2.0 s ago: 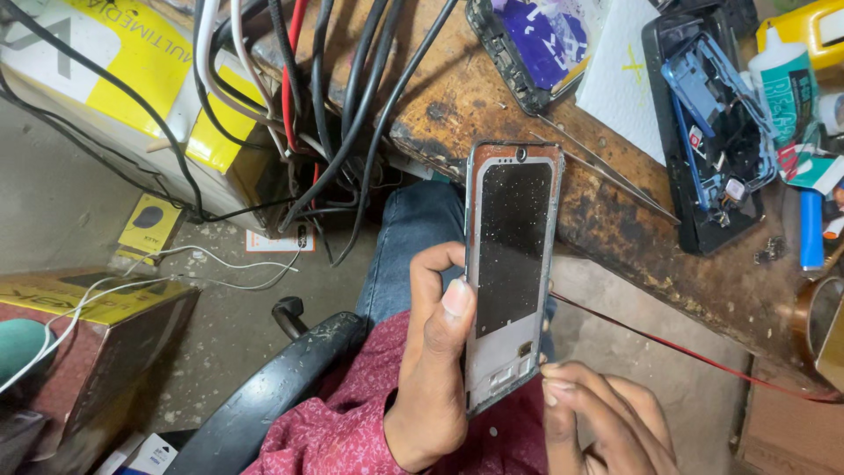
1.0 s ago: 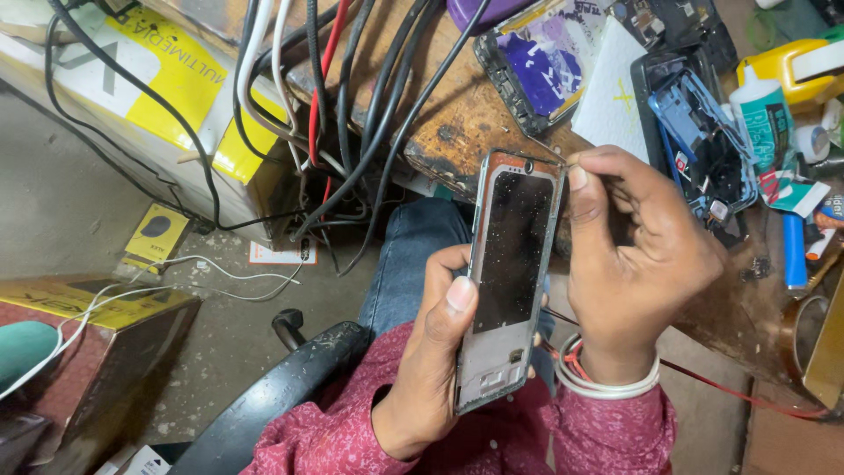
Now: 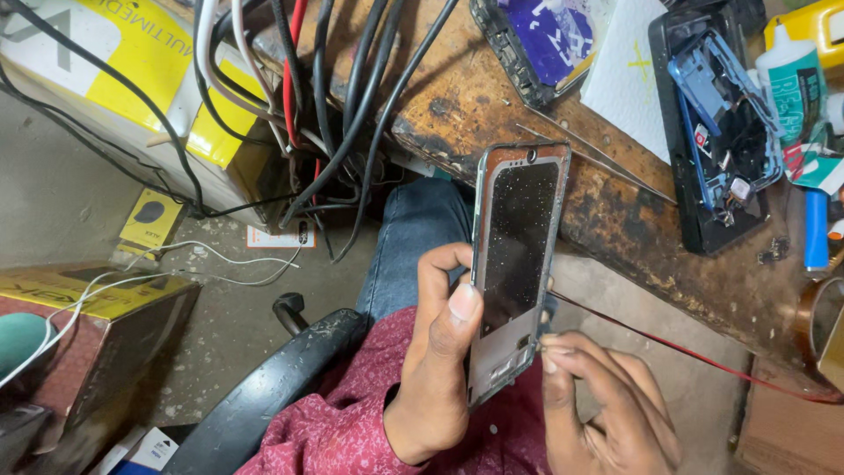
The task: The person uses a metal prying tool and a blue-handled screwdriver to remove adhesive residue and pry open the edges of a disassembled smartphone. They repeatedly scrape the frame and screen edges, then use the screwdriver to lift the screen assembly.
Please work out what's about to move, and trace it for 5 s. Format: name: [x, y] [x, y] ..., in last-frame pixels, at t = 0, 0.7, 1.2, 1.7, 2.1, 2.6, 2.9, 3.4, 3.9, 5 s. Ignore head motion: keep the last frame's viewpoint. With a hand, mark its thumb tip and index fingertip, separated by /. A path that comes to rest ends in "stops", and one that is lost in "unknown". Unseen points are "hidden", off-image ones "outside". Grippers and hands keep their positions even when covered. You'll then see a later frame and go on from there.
disassembled smartphone frame: [516, 274] [428, 212] [372, 216] [424, 290] [421, 302] [429, 295] [427, 302] [422, 288] [405, 259] [392, 271]
small thin metal prying blade: [538, 342] [552, 284] [528, 209] [535, 191] [535, 216] [540, 198] [535, 273] [556, 278] [576, 267] [579, 231]
left hand: [464, 289]/[484, 262] [366, 277]/[423, 198] [307, 298]/[384, 161] [399, 381]/[425, 184] [412, 391]/[430, 190] [415, 390]/[430, 181] [416, 391]/[428, 187] [405, 380]/[429, 178] [457, 394]/[351, 164] [410, 361]/[410, 159]
right hand: [549, 354]/[564, 346] [566, 295]/[586, 288] [544, 218]/[558, 203] [550, 197]/[567, 181] [553, 226]/[567, 209] [557, 218]/[571, 203] [548, 285]/[563, 269] [578, 282]/[596, 264] [581, 284]/[599, 267] [594, 241]/[604, 220]

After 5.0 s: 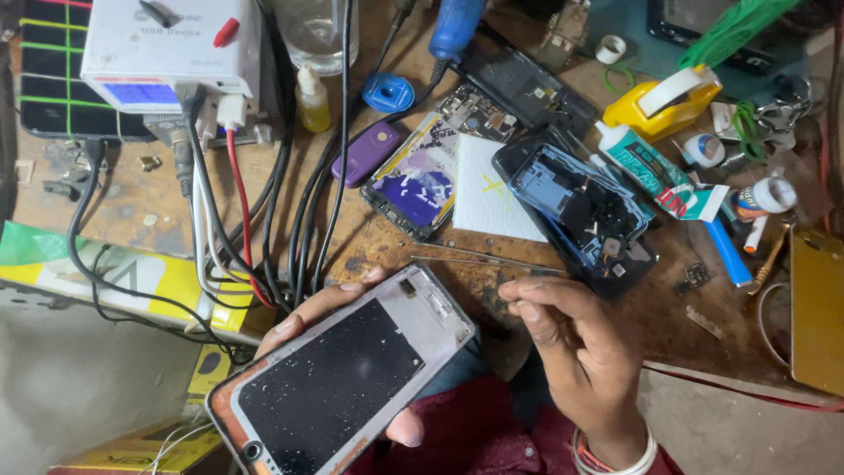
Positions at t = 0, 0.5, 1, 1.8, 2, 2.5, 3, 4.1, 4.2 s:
disassembled smartphone frame: [346, 377] [331, 337] [338, 323] [348, 335] [348, 335] [348, 345] [354, 350] [357, 341] [359, 345]
small thin metal prying blade: [512, 301] [523, 293] [507, 288] [475, 296] [475, 305] [474, 305] [470, 297] [440, 259] [463, 290]
left hand: [357, 448]/[356, 285] [387, 399]/[293, 279] [392, 372]/[300, 267] [407, 379]/[305, 274] [410, 381]/[306, 279] [415, 389]/[304, 289] [425, 397]/[306, 298] [428, 386]/[315, 286] [426, 391]/[316, 289]
right hand: [527, 305]/[528, 286] [523, 298]/[526, 276] [510, 296]/[510, 281] [487, 300]/[488, 281] [489, 306]/[490, 284] [485, 309]/[485, 284] [482, 302]/[489, 286] [453, 262]/[453, 249] [475, 291]/[478, 278]

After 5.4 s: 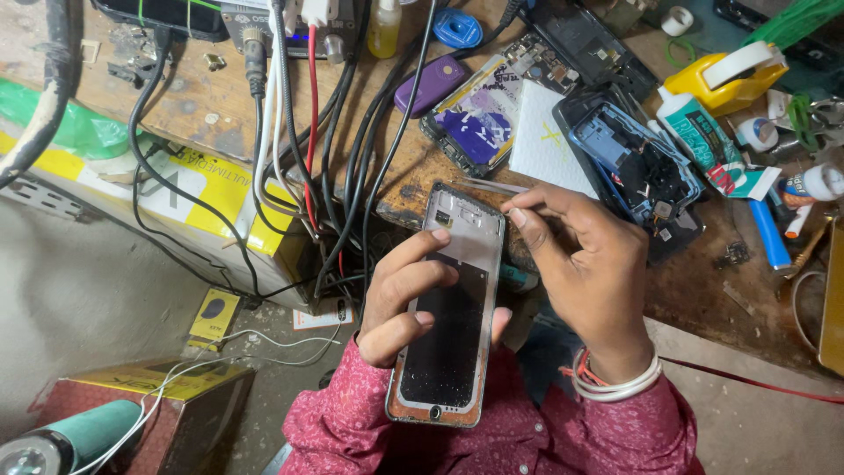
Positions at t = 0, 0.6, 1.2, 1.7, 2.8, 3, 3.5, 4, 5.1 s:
disassembled smartphone frame: [452, 303] [466, 315] [473, 313] [496, 323] [496, 321] [491, 318] [486, 316] [489, 319] [490, 321]
small thin metal prying blade: [505, 211] [506, 232] [507, 227] [496, 205] [502, 210] [496, 198] [423, 205] [489, 184] [495, 202]
left hand: [509, 310]/[411, 319] [520, 306]/[440, 342] [509, 309]/[459, 342] [504, 337]/[510, 324] [498, 330]/[494, 321] [492, 331]/[481, 318] [488, 325]/[468, 315] [488, 325]/[473, 322] [489, 332]/[478, 323]
right hand: [519, 211]/[520, 196] [521, 232]/[524, 219] [523, 233]/[524, 220] [514, 206]/[514, 192] [517, 209]/[521, 196] [515, 200]/[517, 187] [442, 207]/[435, 190] [503, 177]/[502, 163] [512, 199]/[515, 187]

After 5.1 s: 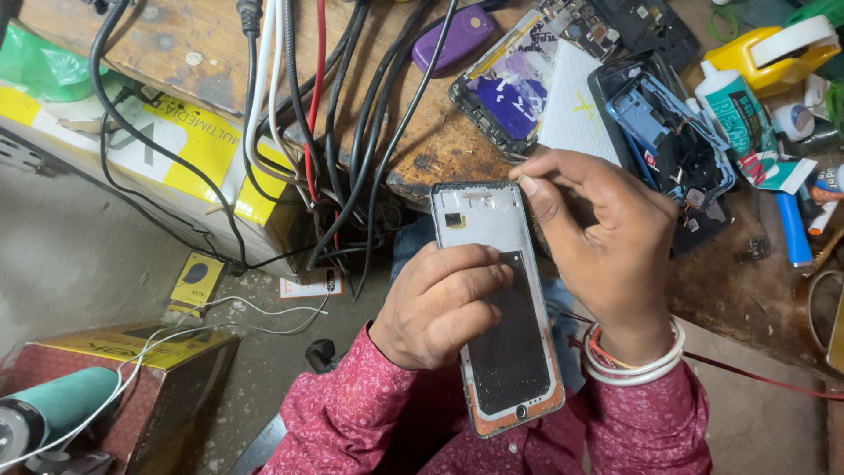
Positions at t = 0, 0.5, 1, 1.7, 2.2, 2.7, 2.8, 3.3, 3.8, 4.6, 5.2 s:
disassembled smartphone frame: [497, 306] [498, 303] [498, 303] [501, 305] [500, 294] [496, 285] [507, 295] [509, 290] [445, 227] [447, 222] [450, 221]
small thin metal prying blade: [513, 178] [511, 174] [510, 175] [527, 215] [525, 211] [511, 191] [524, 198] [561, 290] [499, 208] [540, 258] [550, 268]
left hand: [495, 317]/[486, 308] [500, 316]/[488, 304] [502, 315]/[491, 304] [499, 322]/[496, 307] [502, 316]/[508, 300] [495, 298]/[503, 284] [502, 304]/[516, 293] [504, 302]/[513, 294] [451, 239]/[452, 224] [458, 237]/[458, 219] [465, 238]/[460, 220]
right hand: [532, 176]/[537, 163] [532, 177]/[533, 165] [528, 172]/[527, 158] [551, 223]/[557, 208] [546, 211]/[552, 200] [529, 191]/[532, 176] [540, 200]/[546, 185] [585, 292]/[586, 274] [521, 209]/[523, 190] [561, 264]/[567, 248] [571, 272]/[572, 253]

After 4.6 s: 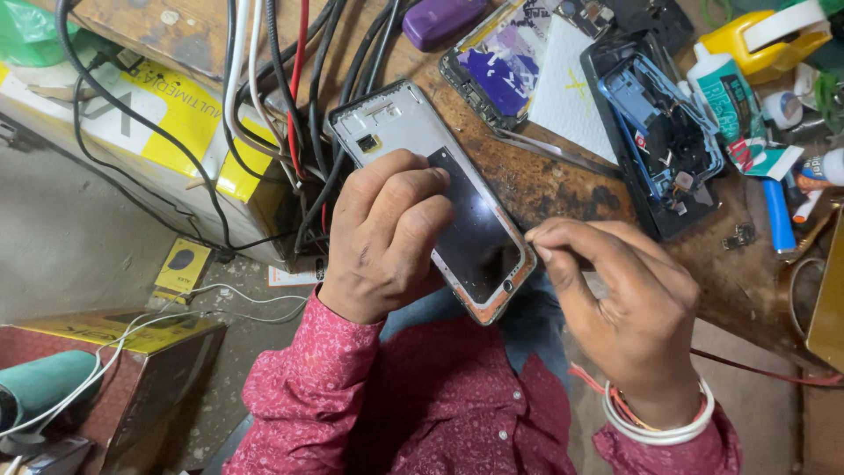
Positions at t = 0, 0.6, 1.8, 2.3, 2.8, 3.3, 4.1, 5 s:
disassembled smartphone frame: [435, 202] [438, 201] [441, 202] [442, 200] [446, 199] [454, 200] [467, 250] [516, 270]
small thin metal prying blade: [527, 240] [537, 250] [539, 248] [539, 246] [449, 109] [458, 116] [532, 275] hidden
left hand: [445, 218]/[446, 199] [453, 220]/[448, 199] [461, 227]/[454, 202] [459, 226]/[457, 201] [464, 224]/[463, 198] [464, 229]/[470, 197] [462, 279]/[454, 261] [398, 252]/[331, 168]
right hand: [549, 247]/[554, 230] [558, 255]/[559, 235] [561, 250]/[562, 231] [564, 252]/[562, 233] [469, 113]/[469, 106] [475, 116]/[472, 98] [565, 283]/[571, 256] [598, 302]/[628, 285]

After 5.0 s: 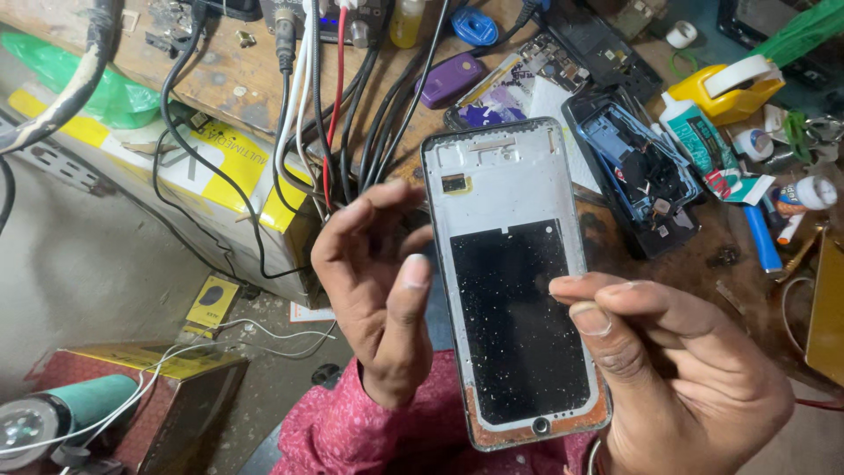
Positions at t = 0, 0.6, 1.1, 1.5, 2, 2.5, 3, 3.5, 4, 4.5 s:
disassembled smartphone frame: [514, 284] [512, 309] [673, 311] [450, 272] [426, 256] [429, 259] [429, 261] [426, 269] [383, 256] [409, 249]
small thin metal prying blade: hidden hidden hidden hidden hidden hidden hidden hidden [544, 327] [515, 238]
left hand: [412, 268]/[358, 201] [403, 280]/[546, 260] [360, 298]/[574, 216] [324, 277]/[483, 180] [328, 265]/[468, 202] [333, 264]/[487, 220] [338, 263]/[489, 222] [329, 281]/[447, 210] [344, 328]/[389, 204] [428, 314]/[391, 213]
right hand: [587, 309]/[612, 293] [602, 359]/[617, 333] [758, 385]/[775, 367] [738, 408]/[751, 381] [675, 363]/[646, 327] [597, 419]/[597, 393] [580, 409]/[576, 388] [585, 395]/[586, 376] [593, 327]/[596, 307] [533, 242]/[544, 216]

